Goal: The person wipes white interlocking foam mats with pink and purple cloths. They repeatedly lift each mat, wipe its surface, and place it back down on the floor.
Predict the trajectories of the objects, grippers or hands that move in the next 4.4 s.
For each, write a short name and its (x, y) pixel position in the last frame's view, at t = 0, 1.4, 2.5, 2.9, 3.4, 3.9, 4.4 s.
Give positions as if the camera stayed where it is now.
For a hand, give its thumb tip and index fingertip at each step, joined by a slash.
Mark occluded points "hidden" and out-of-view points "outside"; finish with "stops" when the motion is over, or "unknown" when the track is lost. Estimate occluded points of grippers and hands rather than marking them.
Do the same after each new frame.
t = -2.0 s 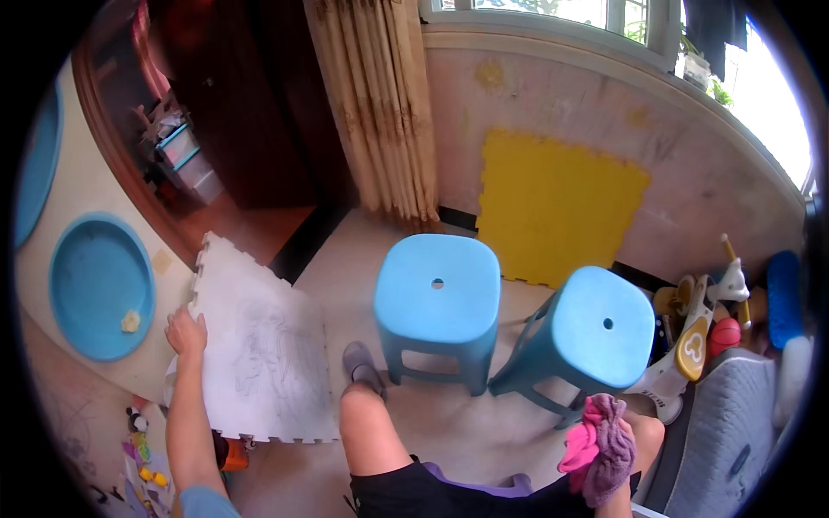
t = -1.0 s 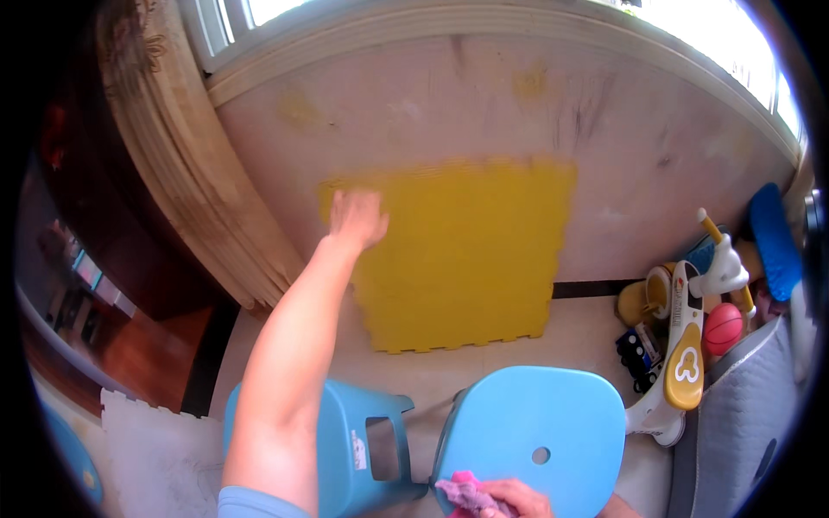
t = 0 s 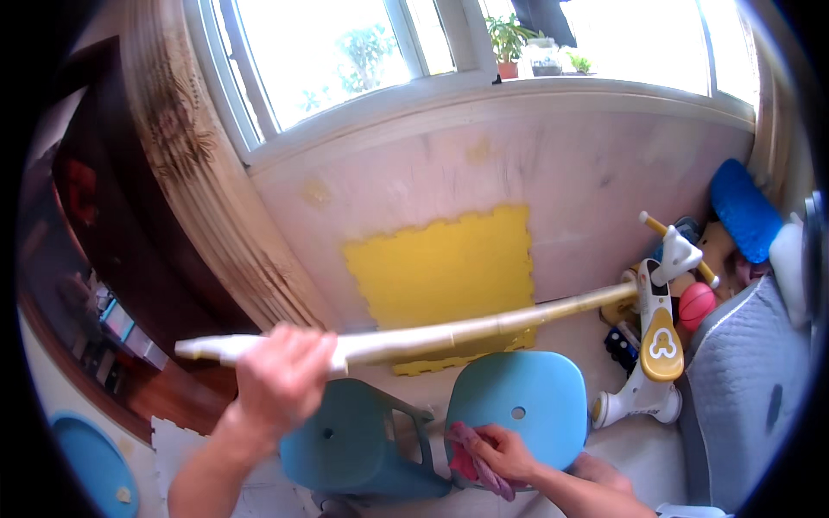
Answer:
white and yellow interlocking foam mat: (421, 339) (433, 424) (443, 421) stops
pink cloth: (464, 457) outside outside (497, 508) (539, 422) (590, 398) (521, 439)
purple cloth: (486, 466) (540, 513) outside (524, 486) (486, 457) (400, 454) (422, 480)
left hand: (331, 363)/(337, 348) (358, 516)/(381, 502) (487, 510)/(502, 503) outside (479, 476)/(464, 462) (342, 439)/(345, 434) (455, 480)/(441, 461)
right hand: (471, 443)/(467, 440) (536, 496)/(523, 490) (546, 504)/(531, 500) (521, 485)/(526, 466) (570, 416)/(559, 411) (600, 393)/(598, 383) (517, 459)/(520, 429)

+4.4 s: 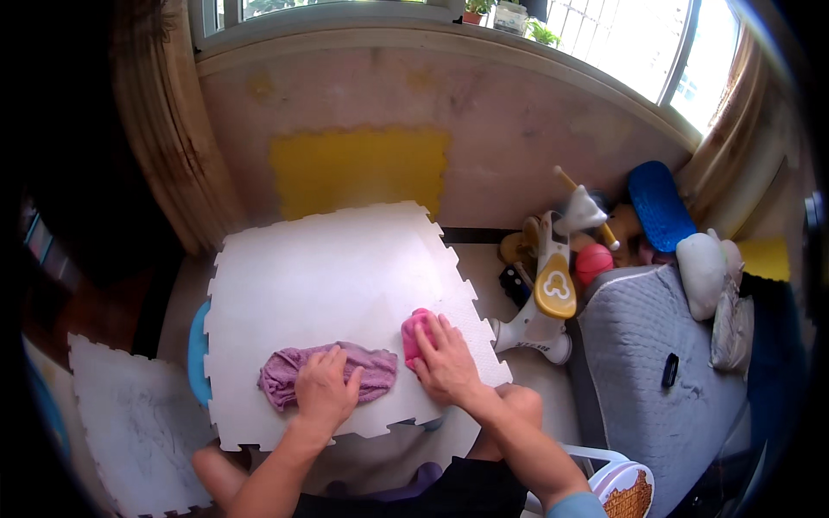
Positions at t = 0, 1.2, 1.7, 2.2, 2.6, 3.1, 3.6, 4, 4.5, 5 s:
pink cloth: (421, 337) (429, 270) (422, 263) (450, 383) (446, 313) (449, 321) (450, 317) (446, 319) (451, 318) (457, 316)
purple cloth: (326, 373) (344, 339) (337, 341) (335, 340) (335, 331) (385, 389) (376, 375) (326, 303) (336, 378) (235, 356)
left hand: (358, 373)/(344, 354) (379, 357)/(362, 318) (373, 350)/(352, 313) (371, 348)/(350, 313) (366, 343)/(349, 304) (411, 404)/(399, 359) (419, 387)/(407, 347) (369, 301)/(351, 273) (368, 402)/(367, 359) (251, 354)/(239, 327)
right hand: (417, 358)/(420, 327) (411, 284)/(432, 261) (412, 271)/(438, 251) (430, 404)/(443, 368) (433, 324)/(440, 297) (440, 323)/(447, 298) (440, 323)/(448, 297) (437, 325)/(441, 300) (445, 323)/(448, 299) (445, 320)/(451, 296)

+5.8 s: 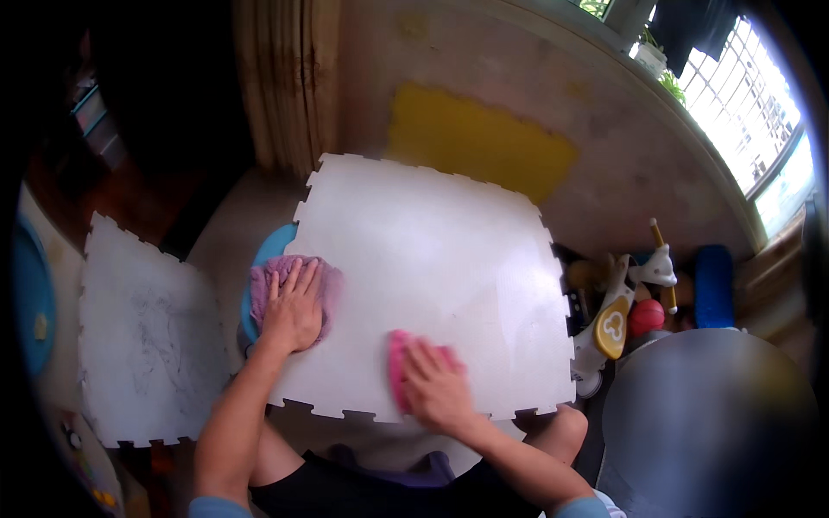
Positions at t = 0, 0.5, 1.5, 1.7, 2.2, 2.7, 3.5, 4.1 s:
pink cloth: (414, 366) (517, 326) (525, 325) (524, 327) (524, 328) (517, 331) (516, 331) (512, 323)
purple cloth: (295, 295) (314, 308) (398, 368) (337, 379) (395, 326) (378, 278) (437, 321) (286, 350)
left hand: (315, 305)/(316, 269) (360, 320)/(357, 283) (427, 386)/(423, 347) (370, 393)/(357, 350) (427, 338)/(423, 297) (424, 287)/(418, 253) (473, 339)/(478, 304) (276, 330)/(264, 319)
right hand: (409, 382)/(407, 349) (511, 329)/(522, 304) (518, 326)/(526, 303) (518, 331)/(527, 307) (518, 333)/(528, 307) (512, 337)/(521, 310) (507, 335)/(517, 307) (505, 326)/(508, 305)

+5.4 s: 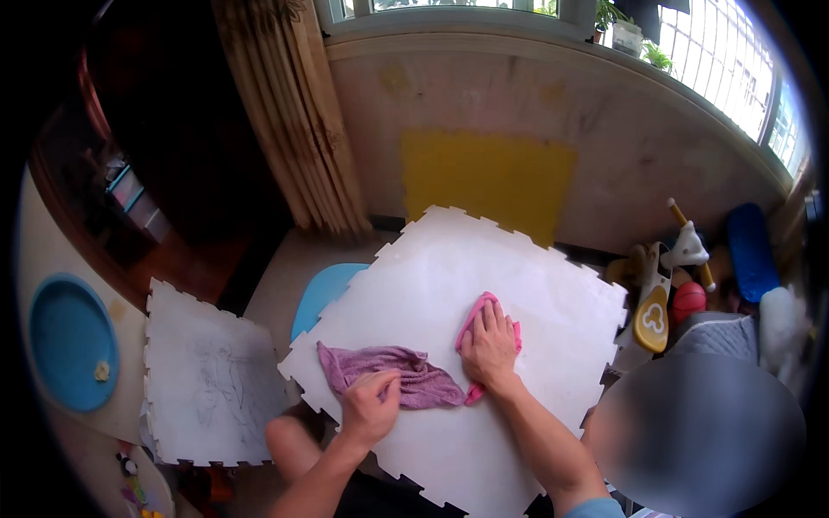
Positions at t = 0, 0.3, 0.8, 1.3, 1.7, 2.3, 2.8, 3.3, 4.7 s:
pink cloth: (487, 333) (486, 330) (485, 331) (485, 332) (486, 331) (492, 332) (496, 329) (493, 329) (520, 312)
purple cloth: (389, 376) (341, 343) (378, 381) (341, 358) (411, 347) (404, 372) (409, 380) (328, 355) (401, 340)
left hand: (394, 383)/(394, 375) (362, 344)/(346, 317) (389, 415)/(400, 374) (359, 344)/(339, 315) (439, 358)/(433, 322) (431, 391)/(428, 356) (441, 408)/(436, 371) (344, 336)/(336, 309) (443, 352)/(434, 318)
right hand: (468, 335)/(480, 311) (466, 337)/(475, 313) (464, 335)/(473, 311) (465, 336)/(473, 313) (468, 335)/(477, 312) (477, 333)/(486, 308) (480, 328)/(494, 301) (478, 327)/(490, 299) (501, 316)/(516, 290)

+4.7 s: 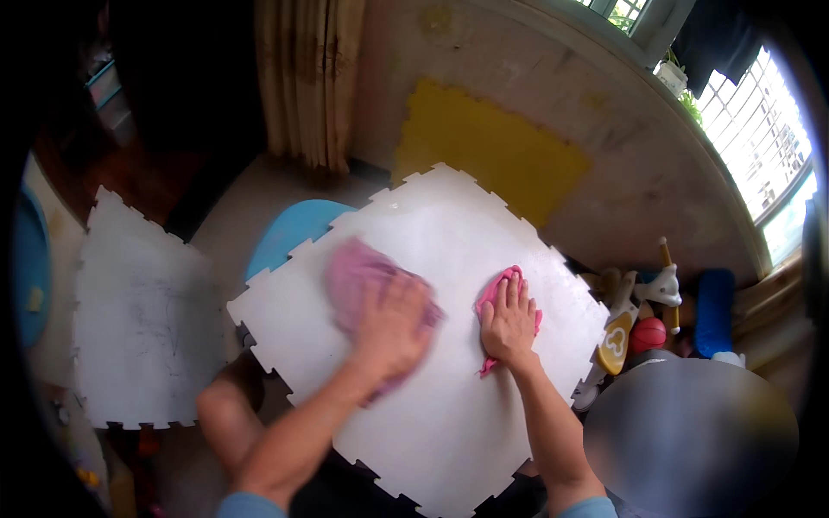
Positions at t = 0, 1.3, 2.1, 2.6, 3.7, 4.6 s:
white and yellow interlocking foam mat: (421, 330) (421, 330) (451, 332) (442, 377) (441, 366) (441, 366)
pink cloth: (508, 306) (500, 308) (506, 318) (442, 314) (486, 313) (458, 292)
purple cloth: (378, 311) (368, 252) (298, 330) (218, 426) (358, 246) (333, 258)
left hand: (424, 333)/(420, 293) (407, 250)/(395, 213) (294, 283)/(277, 275) (188, 380)/(199, 383) (391, 270)/(371, 240) (356, 277)/(352, 244)
right hand: (488, 306)/(507, 281) (478, 310)/(495, 284) (486, 315)/(492, 298) (420, 315)/(431, 292) (469, 315)/(492, 292) (440, 300)/(457, 273)

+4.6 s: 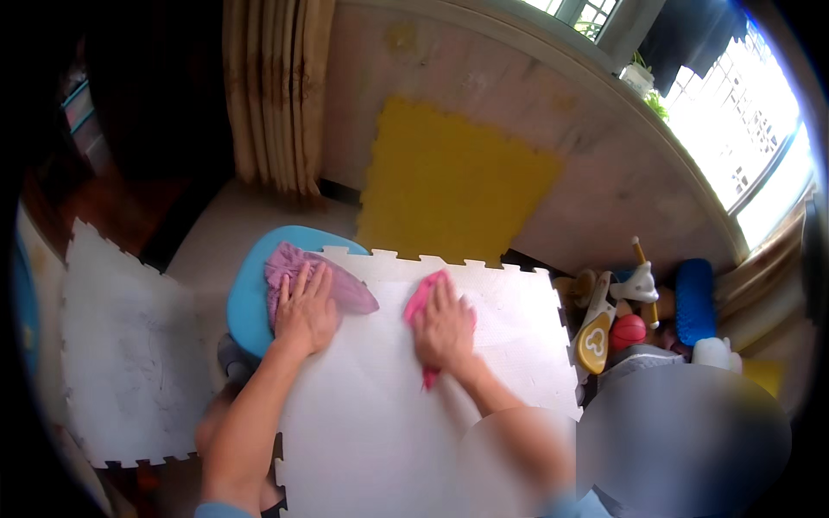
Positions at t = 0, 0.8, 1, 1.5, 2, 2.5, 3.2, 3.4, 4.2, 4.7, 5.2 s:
pink cloth: (437, 311) (480, 292) (507, 314) (499, 313) (499, 311) (499, 313) (499, 312) (484, 316) (396, 337) (509, 359) (508, 387)
purple cloth: (311, 285) (309, 283) (312, 281) (323, 404) (340, 428) (327, 364) (342, 322) (350, 265) (318, 295) (321, 294) (392, 414)
left hand: (335, 302)/(329, 270) (333, 306)/(330, 271) (346, 300)/(344, 265) (353, 431)/(342, 389) (360, 436)/(347, 398) (354, 389)/(339, 350) (362, 346)/(352, 305) (386, 293)/(370, 258) (340, 327)/(337, 292) (343, 320)/(337, 285) (401, 440)/(407, 405)
right hand: (419, 320)/(435, 292) (468, 295)/(478, 275) (492, 317)/(509, 292) (489, 314)/(506, 290) stops

